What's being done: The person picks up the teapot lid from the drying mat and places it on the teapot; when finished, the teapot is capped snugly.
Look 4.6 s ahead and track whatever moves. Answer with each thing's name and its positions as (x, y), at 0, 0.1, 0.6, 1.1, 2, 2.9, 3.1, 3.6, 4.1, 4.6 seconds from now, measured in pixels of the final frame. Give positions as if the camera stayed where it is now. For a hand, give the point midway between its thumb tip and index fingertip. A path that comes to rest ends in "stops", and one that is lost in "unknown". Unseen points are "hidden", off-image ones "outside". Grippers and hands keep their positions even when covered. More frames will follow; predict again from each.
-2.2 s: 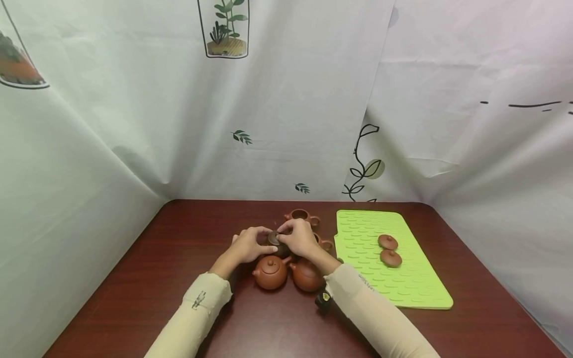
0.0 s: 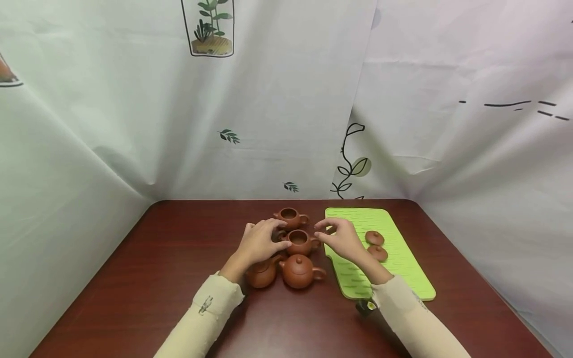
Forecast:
reddish clay teapot lid: (379, 254) (379, 254) hidden hidden (375, 253) (375, 253) (375, 253) (375, 254) (371, 253) (365, 250)
right hand: (311, 234) (316, 235) (340, 242) (357, 246) (373, 250) (376, 252) (376, 252) (375, 252) (371, 252) (366, 248)

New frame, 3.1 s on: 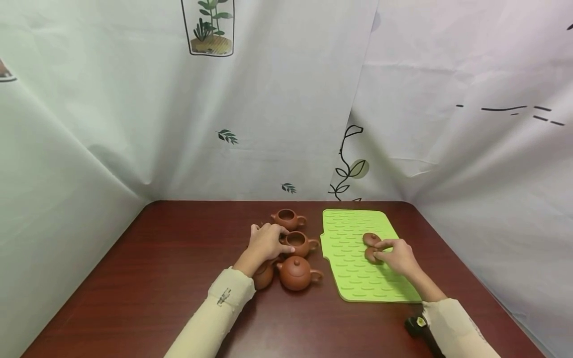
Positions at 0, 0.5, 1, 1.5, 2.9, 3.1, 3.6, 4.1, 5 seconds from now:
reddish clay teapot lid: (373, 255) (373, 255) (369, 255) (363, 252) (338, 245) (334, 244) (328, 244) (323, 243) (313, 240)
right hand: (373, 254) (373, 254) (369, 254) (364, 250) (337, 245) (334, 245) (328, 245) (323, 244) (314, 241)

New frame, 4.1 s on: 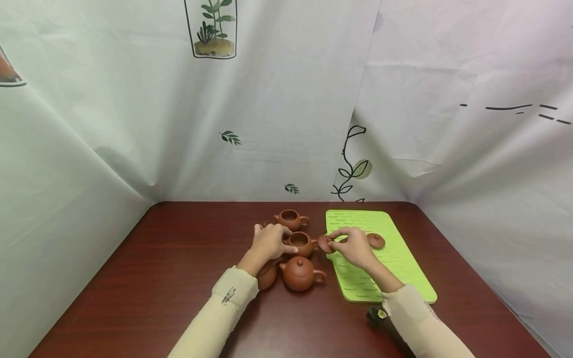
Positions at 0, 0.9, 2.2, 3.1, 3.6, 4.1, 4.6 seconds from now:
reddish clay teapot lid: (326, 244) (316, 241) (300, 236) stops
left hand: (291, 244) (292, 244) (292, 244) (291, 246) (284, 232) (278, 220) (273, 210)
right hand: (326, 244) (316, 242) (299, 236) (295, 238) (299, 236) (323, 230) (350, 232)

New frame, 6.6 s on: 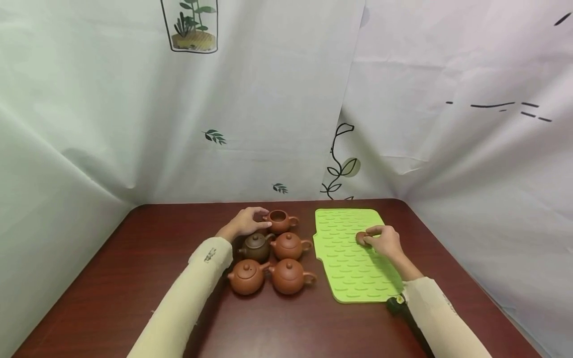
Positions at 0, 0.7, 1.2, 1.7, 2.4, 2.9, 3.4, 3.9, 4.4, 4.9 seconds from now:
reddish clay teapot lid: (364, 239) (362, 238) (359, 237) (354, 235) (348, 232) (343, 229) (333, 225) (327, 222) (320, 220) (317, 219)
right hand: (364, 237) (363, 238) (359, 235) (354, 232) (347, 230) (342, 227) (332, 223) (325, 220) (319, 218) (315, 218)

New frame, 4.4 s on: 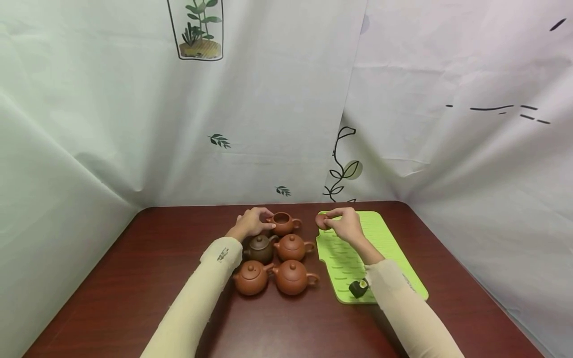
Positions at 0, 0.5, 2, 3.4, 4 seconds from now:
reddish clay teapot lid: (322, 221) (319, 220) (298, 216) (284, 213) (280, 215)
right hand: (322, 220) (318, 219) (297, 215) (281, 212) (278, 213)

